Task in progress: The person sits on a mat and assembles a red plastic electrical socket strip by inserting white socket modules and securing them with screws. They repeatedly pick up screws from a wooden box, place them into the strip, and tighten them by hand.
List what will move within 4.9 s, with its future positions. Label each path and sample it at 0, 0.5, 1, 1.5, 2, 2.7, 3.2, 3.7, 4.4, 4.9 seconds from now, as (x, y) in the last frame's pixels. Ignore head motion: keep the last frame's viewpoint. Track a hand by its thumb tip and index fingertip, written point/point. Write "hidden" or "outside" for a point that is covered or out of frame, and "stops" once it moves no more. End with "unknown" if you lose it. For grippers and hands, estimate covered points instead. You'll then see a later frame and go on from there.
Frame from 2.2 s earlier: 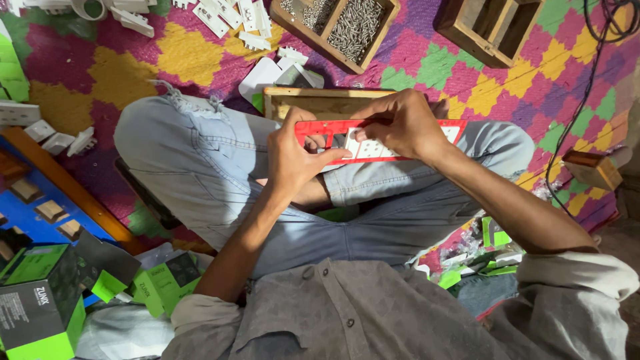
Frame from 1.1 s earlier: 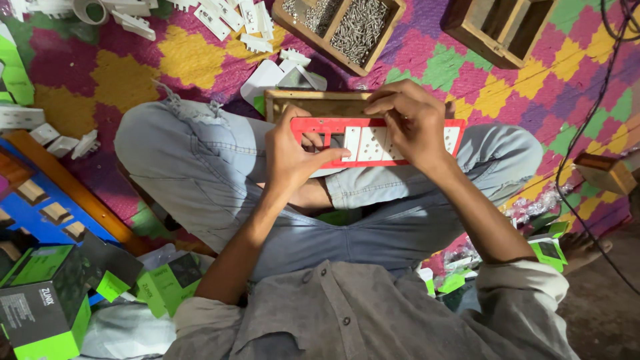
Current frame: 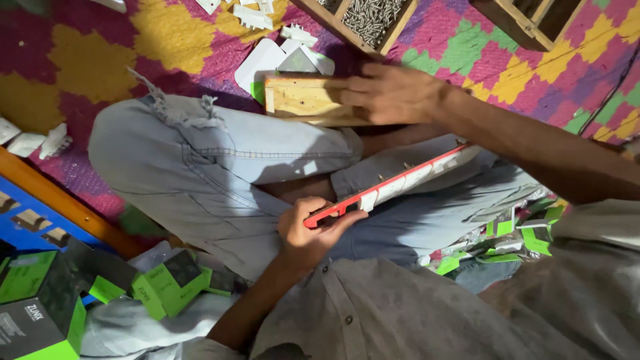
red socket strip with white modules: (392, 184) (395, 172) (394, 171) (394, 170) (394, 172) (392, 169) (388, 168) stops
left hand: (362, 216)/(324, 205) (361, 204)/(323, 192) (356, 200)/(319, 186) (356, 199)/(318, 187) (355, 204)/(318, 193) (349, 198)/(312, 187) (345, 195)/(307, 184) stops
right hand: (378, 105)/(372, 100) (396, 109)/(386, 103) (388, 111)/(380, 104) (383, 104)/(369, 95) (390, 113)/(369, 106) (375, 93)/(373, 87) (394, 45)/(371, 37) (398, 36)/(380, 26) (382, 45)/(371, 39) (372, 48)/(368, 43)

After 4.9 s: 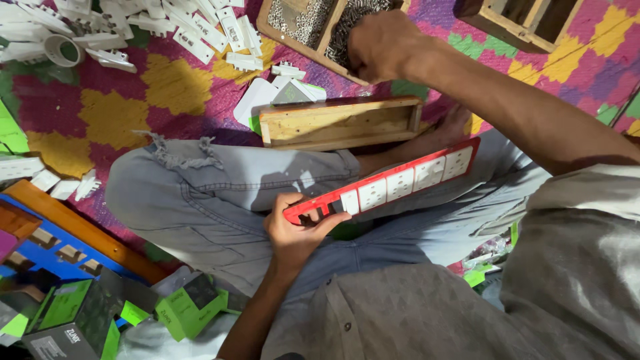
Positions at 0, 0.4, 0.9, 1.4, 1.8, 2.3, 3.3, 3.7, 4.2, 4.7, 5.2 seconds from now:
red socket strip with white modules: (385, 185) (386, 184) (385, 179) (387, 169) (386, 172) (385, 174) (386, 172) (385, 168) (384, 169) (382, 167) (379, 166)
small metal screw: hidden (371, 54) (397, 94) (366, 163) (364, 167) hidden hidden hidden hidden hidden hidden
left hand: (345, 213)/(307, 206) (345, 211)/(310, 204) (347, 199)/(310, 184) (352, 177)/(312, 158) (357, 181)/(316, 160) (358, 185)/(319, 163) (355, 180)/(315, 163) (354, 177)/(312, 161) (351, 175)/(309, 160) stops
right hand: (365, 72)/(361, 67) (376, 56)/(377, 46) (407, 96)/(401, 90) (373, 166)/(373, 159) (380, 169)/(371, 166) (384, 172)/(369, 170) (386, 169)/(369, 165) (374, 168)/(367, 161) (373, 167)/(366, 157) (361, 173)/(360, 158) (388, 70)/(385, 62)

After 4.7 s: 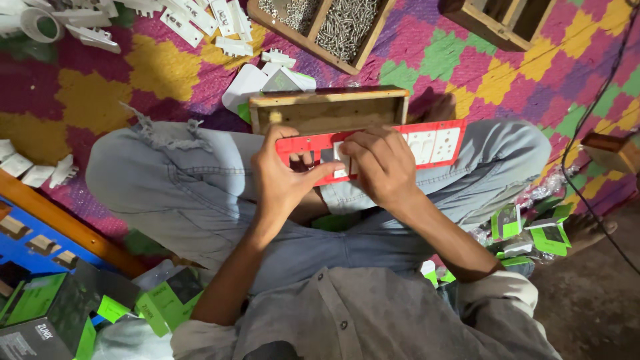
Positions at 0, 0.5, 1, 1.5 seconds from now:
right hand: (349, 159)/(349, 143) (376, 59)/(373, 51) (363, 63)/(337, 19) (370, 39)/(344, 16)

